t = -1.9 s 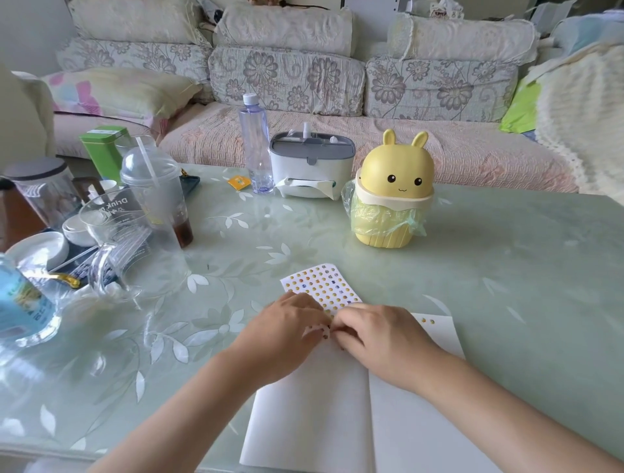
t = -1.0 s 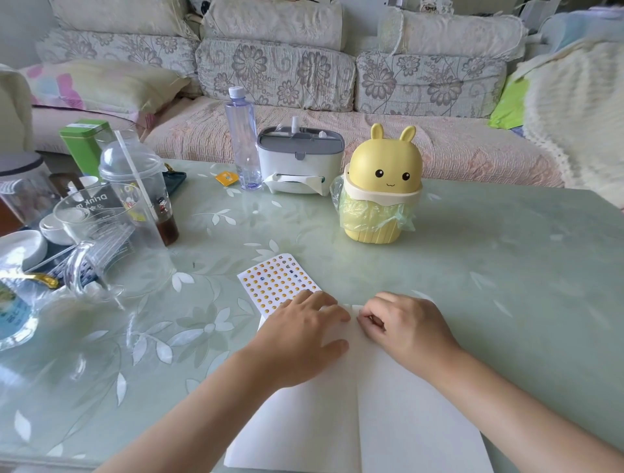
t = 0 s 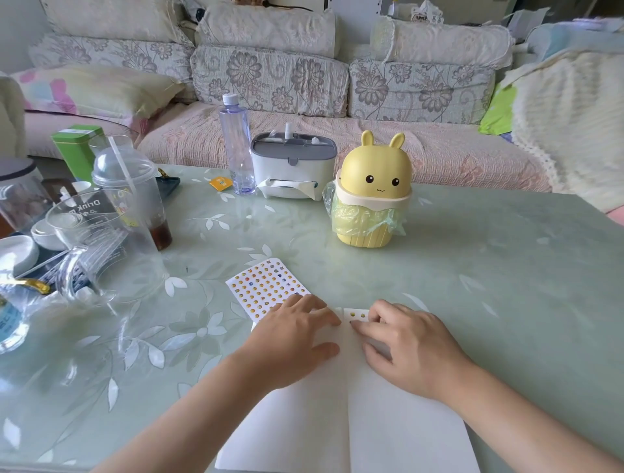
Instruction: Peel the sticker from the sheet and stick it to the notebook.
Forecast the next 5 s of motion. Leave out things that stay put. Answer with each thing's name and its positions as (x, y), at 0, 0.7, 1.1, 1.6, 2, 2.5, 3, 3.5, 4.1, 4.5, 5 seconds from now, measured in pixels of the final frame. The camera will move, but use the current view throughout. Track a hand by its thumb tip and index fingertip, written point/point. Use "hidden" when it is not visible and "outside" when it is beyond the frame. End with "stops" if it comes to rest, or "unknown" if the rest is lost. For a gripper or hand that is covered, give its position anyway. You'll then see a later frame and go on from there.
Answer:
emoji sticker sheet: (274, 295) (289, 300) (301, 287) (302, 285) (299, 282) (292, 284) (298, 283) (278, 298) (272, 300) stops
small round emoji sticker: hidden hidden hidden hidden hidden hidden hidden hidden hidden (371, 316) (358, 320)
left hand: (340, 342)/(344, 315) (293, 340)/(295, 314) (291, 310)/(266, 314) (292, 309)/(300, 313) (294, 307)/(300, 313) (311, 303)/(314, 312) (307, 307)/(306, 321) (284, 325)/(303, 315) (289, 319)/(300, 302) (353, 344)/(357, 325) (352, 345)/(356, 326)
right hand: (366, 341)/(359, 337) (306, 345)/(298, 326) (325, 309)/(324, 311) (321, 307)/(319, 311) (304, 308)/(304, 305) (318, 300)/(314, 310) (320, 301)/(323, 312) (297, 335)/(300, 339) (340, 312)/(342, 321) (376, 320)/(380, 326) (367, 316)/(373, 328)

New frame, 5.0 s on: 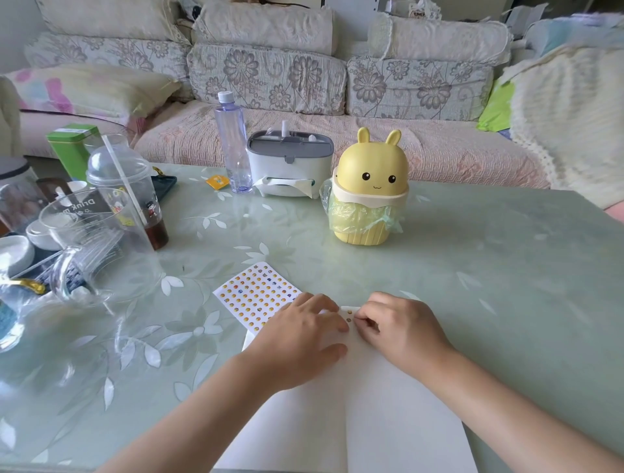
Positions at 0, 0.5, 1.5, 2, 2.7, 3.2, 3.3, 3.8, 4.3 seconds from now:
emoji sticker sheet: (264, 300) (262, 301) (262, 302) (282, 304) (308, 275) (306, 277) (307, 288) (299, 274) (301, 276)
left hand: (349, 343)/(353, 324) (348, 344)/(352, 323) (350, 345)/(354, 324) (309, 360)/(309, 311) (297, 310)/(281, 335) (301, 302)/(304, 310) (299, 301)/(303, 308) (305, 291)/(310, 308) (311, 293)/(320, 304)
right hand: (363, 314)/(370, 326) (362, 335)/(365, 338) (376, 342)/(369, 334) (329, 329)/(310, 314) (330, 294)/(331, 298) (313, 302)/(314, 305) (307, 301)/(310, 302) (312, 289)/(309, 295) (324, 287)/(316, 300)

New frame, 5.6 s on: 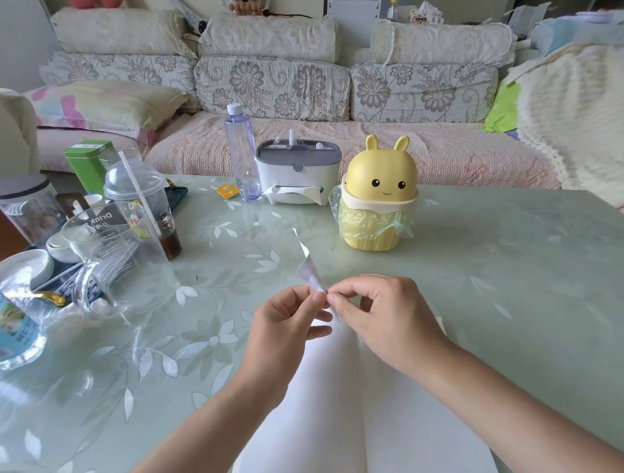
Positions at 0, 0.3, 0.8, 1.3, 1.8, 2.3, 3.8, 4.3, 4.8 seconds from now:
emoji sticker sheet: (312, 275) (304, 276) (300, 275) (303, 278) (311, 286) (319, 310) (340, 334) (339, 335) (356, 311)
left hand: (320, 292)/(330, 303) (324, 298)/(331, 308) (323, 292)/(333, 306) (326, 296)/(334, 308) (323, 307)/(342, 348) (343, 329)/(338, 261) (334, 273)/(340, 267) (337, 274)/(350, 271) (328, 250)/(339, 265)
right hand: (332, 295)/(329, 303) (335, 300)/(337, 308) (335, 295)/(329, 299) (338, 294)/(339, 307) (349, 289)/(344, 291) (345, 303)/(337, 301) (350, 259)/(344, 262) (358, 254)/(352, 260) (350, 249)/(344, 241)

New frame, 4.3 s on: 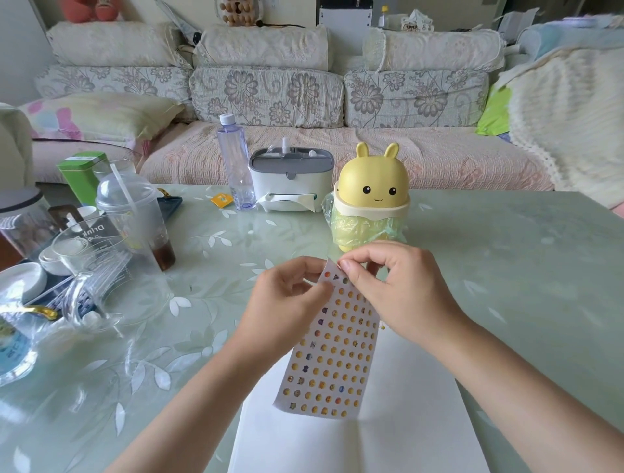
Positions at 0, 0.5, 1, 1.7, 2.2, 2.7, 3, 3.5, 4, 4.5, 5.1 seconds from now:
emoji sticker sheet: (331, 343) (346, 319) (351, 322) (364, 327) (333, 258) (326, 274) (329, 270) (327, 292) (326, 308) (323, 310) (308, 303)
left hand: (327, 282)/(340, 279) (318, 259)/(329, 273) (319, 261)/(330, 274) (329, 265)/(337, 274) (326, 265)/(334, 273) (323, 278)/(334, 288) (328, 282)/(337, 289) (317, 299)/(320, 315) (309, 316)/(306, 319) (319, 345)/(335, 330) (341, 338)/(339, 312)
right hand: (348, 262)/(342, 268) (339, 257)/(333, 250) (334, 260)/(332, 255) (343, 261)/(337, 265) (341, 258)/(341, 262) (337, 276)/(334, 282) (340, 273)/(340, 284) (334, 303)/(334, 315) (327, 338)/(331, 342) (331, 351)/(335, 358) (388, 332)/(388, 338)

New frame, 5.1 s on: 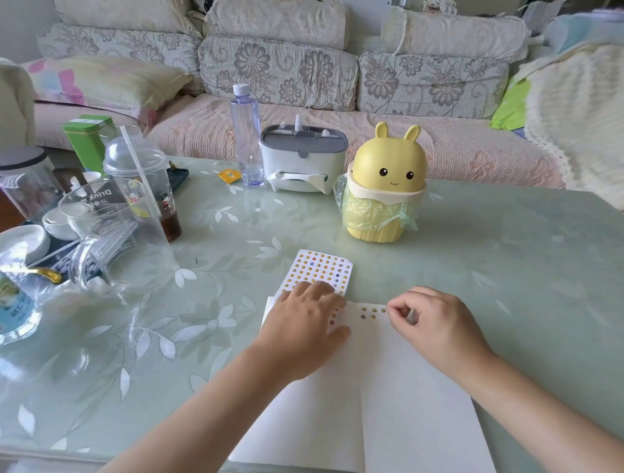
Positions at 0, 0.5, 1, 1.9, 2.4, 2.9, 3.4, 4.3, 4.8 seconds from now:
emoji sticker sheet: (317, 283) (328, 284) (327, 285) (338, 299) (339, 282) (332, 278) (339, 282) (334, 279) (327, 278)
left hand: (349, 319)/(348, 294) (350, 325)/(356, 298) (351, 327)/(357, 299) (319, 336)/(328, 313) (318, 297)/(298, 309) (324, 303)/(327, 312) (325, 297)/(330, 309) (331, 291)/(338, 301) (323, 294)/(331, 296)
right hand: (396, 317)/(396, 322) (383, 319)/(393, 329) (394, 336)/(380, 321) (333, 357)/(327, 326) (344, 305)/(343, 310) (337, 305)/(330, 300) (331, 300)/(332, 302) (344, 289)/(349, 306) (338, 287)/(338, 296)

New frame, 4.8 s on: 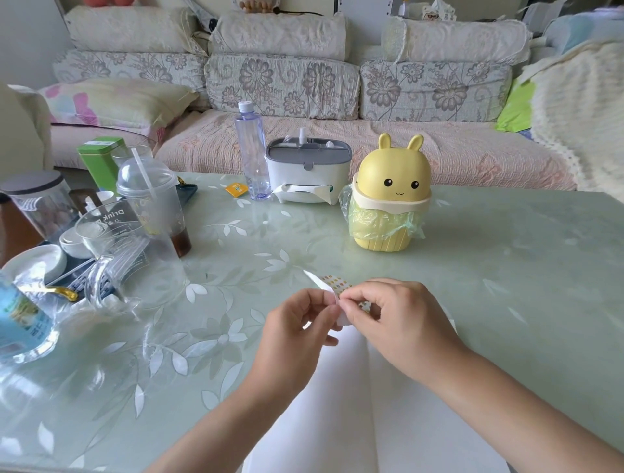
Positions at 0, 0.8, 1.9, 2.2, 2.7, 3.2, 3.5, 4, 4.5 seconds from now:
emoji sticker sheet: (334, 292) (330, 287) (341, 302) (333, 296) (354, 299) (353, 300) (353, 300) (367, 308) (370, 314)
small round emoji sticker: hidden hidden hidden (389, 313) (401, 326) (401, 333) hidden hidden hidden
left hand: (331, 307)/(339, 310) (333, 301)/(340, 310) (325, 334)/(338, 315) (349, 324)/(353, 302) (391, 346)/(381, 316) (387, 347)/(382, 317) (388, 346)/(381, 316) (391, 361)/(386, 306) (349, 347)/(351, 324)
right hand: (346, 301)/(346, 309) (343, 298)/(343, 305) (337, 326)/(340, 337) (394, 314)/(395, 321) (408, 329)/(412, 335) (405, 342)/(401, 342) (413, 348)/(395, 333) (409, 357)/(400, 336) (363, 366)/(354, 328)

